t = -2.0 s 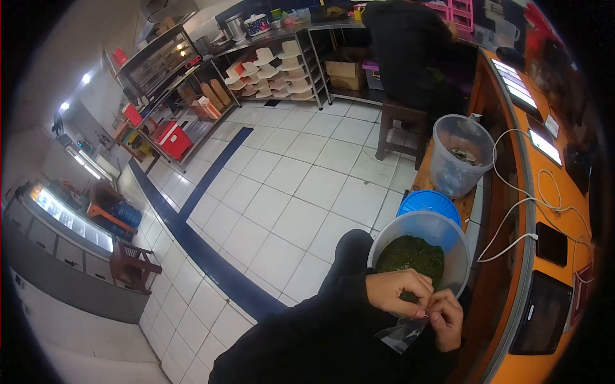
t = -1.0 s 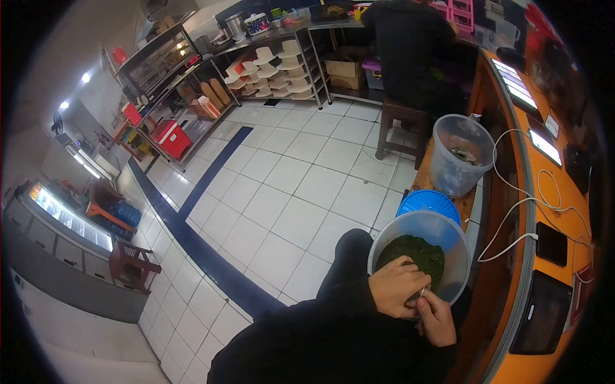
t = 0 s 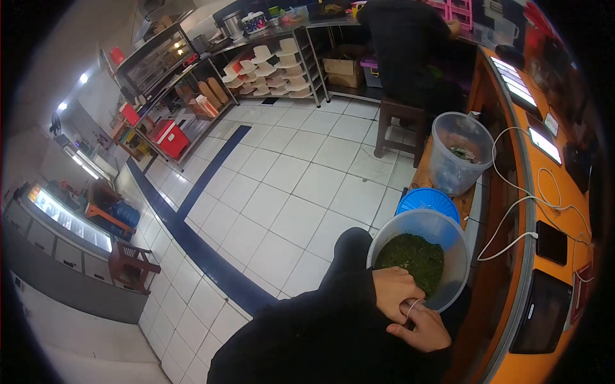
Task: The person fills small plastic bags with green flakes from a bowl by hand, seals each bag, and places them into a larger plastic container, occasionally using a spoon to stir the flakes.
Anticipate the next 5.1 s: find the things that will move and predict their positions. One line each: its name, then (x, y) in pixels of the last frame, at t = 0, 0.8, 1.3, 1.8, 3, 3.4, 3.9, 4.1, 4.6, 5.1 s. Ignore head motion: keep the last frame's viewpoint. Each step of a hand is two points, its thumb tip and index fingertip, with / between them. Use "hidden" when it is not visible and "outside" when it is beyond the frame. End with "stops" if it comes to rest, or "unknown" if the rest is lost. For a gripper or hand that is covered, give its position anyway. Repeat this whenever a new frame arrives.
small clear plastic bag: (411, 307) (411, 267) (409, 242) (405, 245) (403, 242) (404, 240) (404, 240) (392, 239) (379, 243) (398, 245)
small dark spoon: hidden hidden (409, 282) (407, 287) hidden hidden (415, 275) (422, 268) (434, 258) (442, 258)
left hand: (398, 315)/(405, 299) (409, 304)/(409, 290) (422, 254)/(418, 240) (418, 255)/(417, 242) (418, 251)/(413, 241) (418, 253)/(414, 240) (418, 252)/(413, 240) (406, 247)/(404, 235) (392, 259)/(387, 243) (404, 261)/(400, 240)
right hand: (386, 328)/(401, 313) (408, 306)/(411, 289) (421, 277)/(429, 267) (420, 296)/(424, 287) (433, 270)/(433, 270) (430, 273)/(430, 272) (427, 272)/(425, 270) (435, 269)/(434, 266) (454, 266)/(451, 261) (465, 262)/(462, 260)

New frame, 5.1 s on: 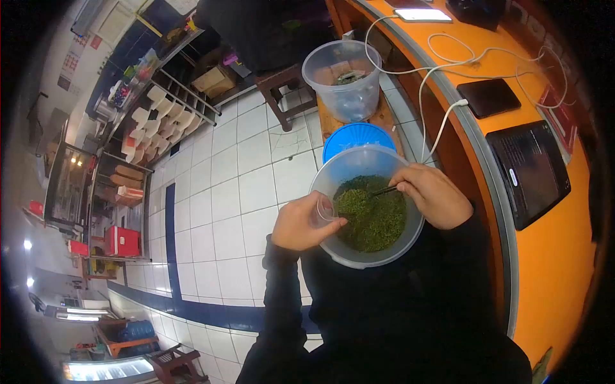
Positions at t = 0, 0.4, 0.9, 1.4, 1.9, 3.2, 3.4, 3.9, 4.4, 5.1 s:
small clear plastic bag: (325, 210) (343, 210) (333, 206) (360, 208) (360, 206) (360, 202) (367, 206) (364, 203) (358, 205) (356, 204)
small dark spoon: (373, 194) (351, 205) hidden hidden hidden hidden hidden hidden hidden hidden
left hand: (341, 220)/(325, 204) (358, 218)/(344, 199) (359, 214)/(343, 199) (373, 210)/(364, 195) (353, 197)/(351, 193) (370, 200)/(367, 186) (383, 207)/(378, 193) (381, 202)/(374, 197) (362, 202)/(355, 200) (344, 199)/(339, 196)
right hand: (399, 182)/(396, 181) (372, 207)/(366, 198) (390, 198)/(395, 186) (383, 206)/(385, 201) (384, 203)/(386, 200) stops

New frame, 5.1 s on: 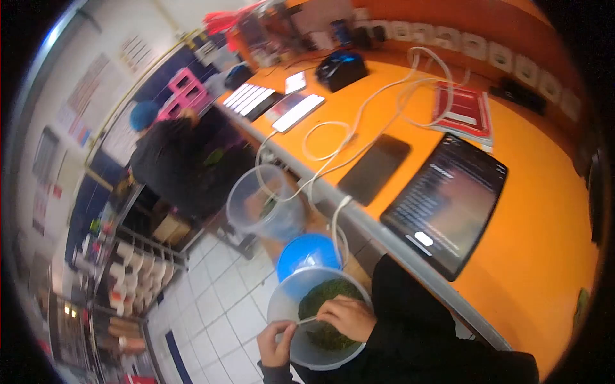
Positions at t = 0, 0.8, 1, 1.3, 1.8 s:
small clear plastic bag: (301, 326) (125, 263) (222, 194) hidden hidden
left hand: (291, 325)/(287, 323) (131, 273)/(128, 268) (213, 215)/(206, 209) (269, 261)/(265, 259) (300, 267)/(290, 265)
right hand: (319, 316)/(322, 314) (349, 306)/(339, 302) (367, 286)/(360, 282) (353, 262)/(351, 259) (324, 259)/(323, 255)

